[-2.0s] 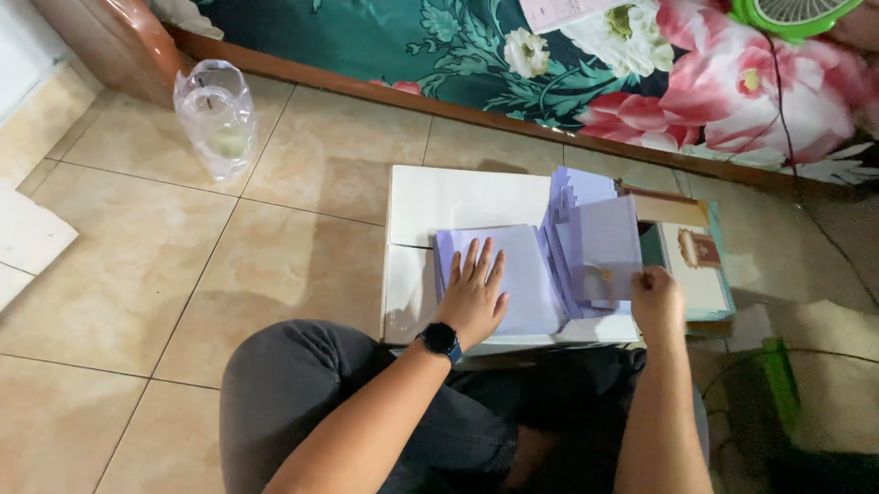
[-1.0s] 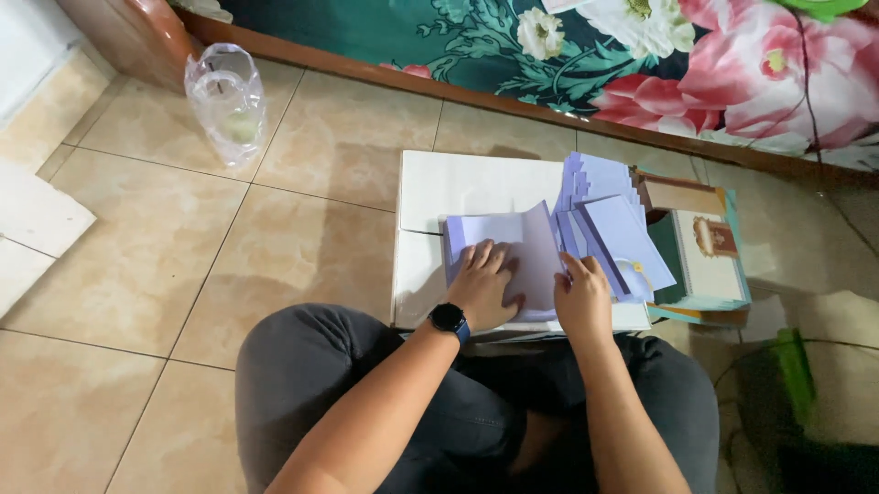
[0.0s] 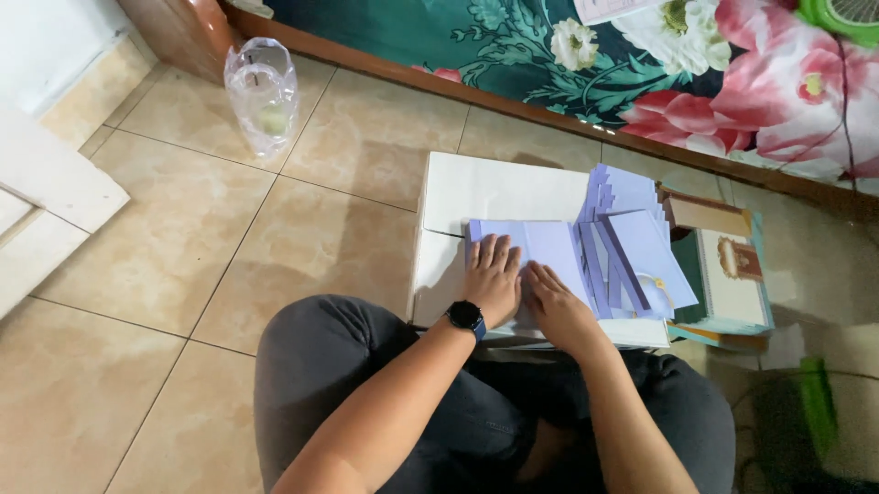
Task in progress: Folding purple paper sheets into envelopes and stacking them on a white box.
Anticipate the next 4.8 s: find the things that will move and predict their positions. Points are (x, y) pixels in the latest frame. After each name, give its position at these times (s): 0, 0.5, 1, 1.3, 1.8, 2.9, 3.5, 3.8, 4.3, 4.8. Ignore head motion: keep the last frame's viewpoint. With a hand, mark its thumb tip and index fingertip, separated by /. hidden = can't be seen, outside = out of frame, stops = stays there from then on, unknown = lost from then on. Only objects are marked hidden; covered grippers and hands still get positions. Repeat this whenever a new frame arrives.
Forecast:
purple paper envelope with gold emblem: (538, 272) (539, 270) (539, 270) (540, 267) (541, 269) (635, 261) stops
left hand: (518, 279)/(519, 249) (512, 277)/(512, 248) (509, 274)/(515, 241) (523, 270)/(533, 227) (538, 333)/(530, 300) (544, 306)/(544, 267) (544, 308)/(536, 266) stops
right hand: (530, 299)/(527, 268) (522, 300)/(528, 263) (533, 302)/(538, 290) (532, 277)/(542, 286) (563, 290)/(567, 290) (564, 290)/(589, 286) (578, 290)/(596, 277) (585, 287)/(597, 271) (585, 280)/(591, 258) (568, 287)/(575, 266)

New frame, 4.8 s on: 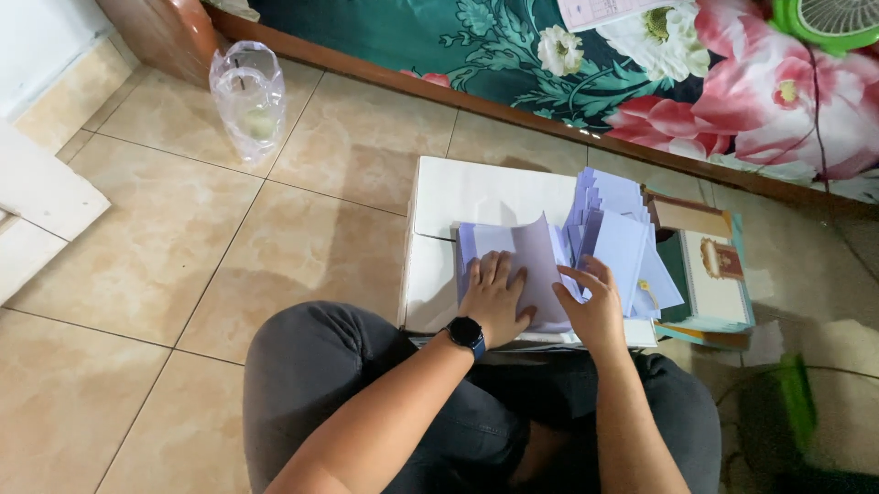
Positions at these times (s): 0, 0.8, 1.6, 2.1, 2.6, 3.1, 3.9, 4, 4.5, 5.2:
purple paper envelope with gold emblem: (525, 273) (516, 277) (522, 278) (530, 274) (530, 263) (539, 266) (524, 281) (520, 281) (528, 270) (652, 261)
left hand: (532, 310)/(521, 269) (504, 286)/(500, 251) (496, 282)/(495, 250) (515, 283)/(519, 247) (509, 320)/(504, 303) (511, 318)/(518, 295) unknown
right hand: (553, 289)/(559, 268) (508, 272)/(502, 240) (525, 319)/(531, 300) (520, 286)/(523, 309) (555, 279)/(544, 298) (540, 297)/(551, 297) (548, 314)/(552, 285) (545, 314)/(554, 284) (548, 305)/(555, 280) (667, 297)/(679, 286)

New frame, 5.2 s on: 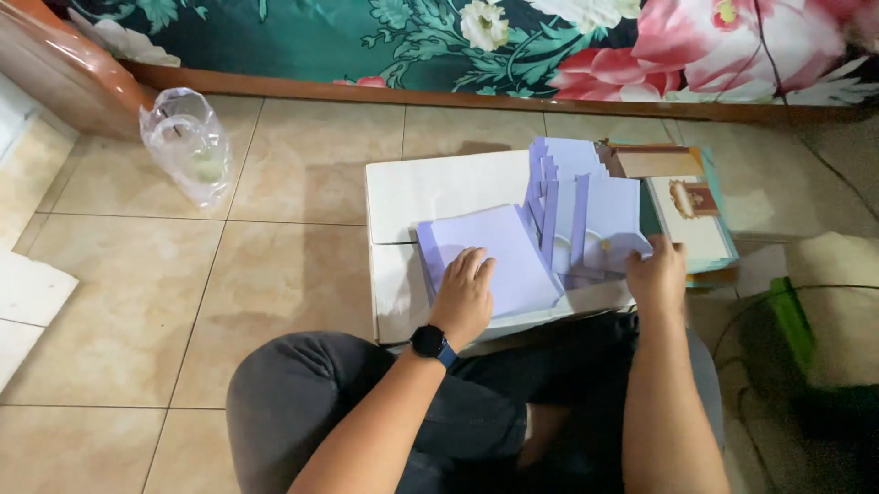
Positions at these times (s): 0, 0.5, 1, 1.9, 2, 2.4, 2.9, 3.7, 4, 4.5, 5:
left hand: (481, 283)/(492, 263) (496, 289)/(488, 260) (491, 288)/(482, 263) (482, 285)/(483, 279) (478, 282)/(483, 277) (470, 279)/(481, 275) (474, 279)/(485, 273) (514, 311)/(494, 273) (501, 287)/(491, 271) (492, 291)/(486, 269) (485, 289)/(483, 267)
right hand: (637, 253)/(647, 240) (529, 274)/(540, 262) (533, 277)/(541, 266) (525, 275)/(533, 255) (529, 272)/(534, 261) (535, 266)/(530, 248) (511, 284)/(513, 276) (531, 274)/(541, 262) (558, 246)/(545, 255) (552, 249)/(542, 255) (531, 275)/(541, 252)

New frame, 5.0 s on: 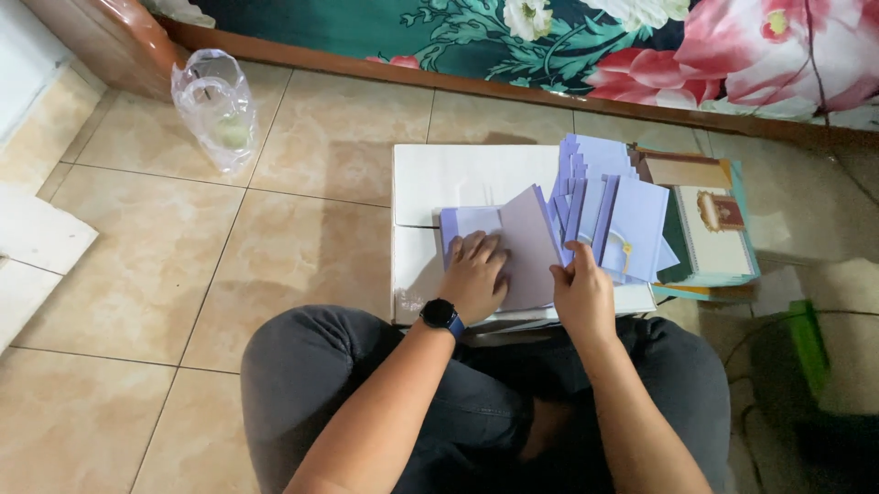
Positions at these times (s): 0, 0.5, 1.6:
left hand: (506, 279)/(505, 258) (506, 278)/(505, 256) (492, 266)/(490, 234)
right hand: (554, 270)/(567, 248) (545, 260)/(549, 254) (502, 279)/(497, 246)

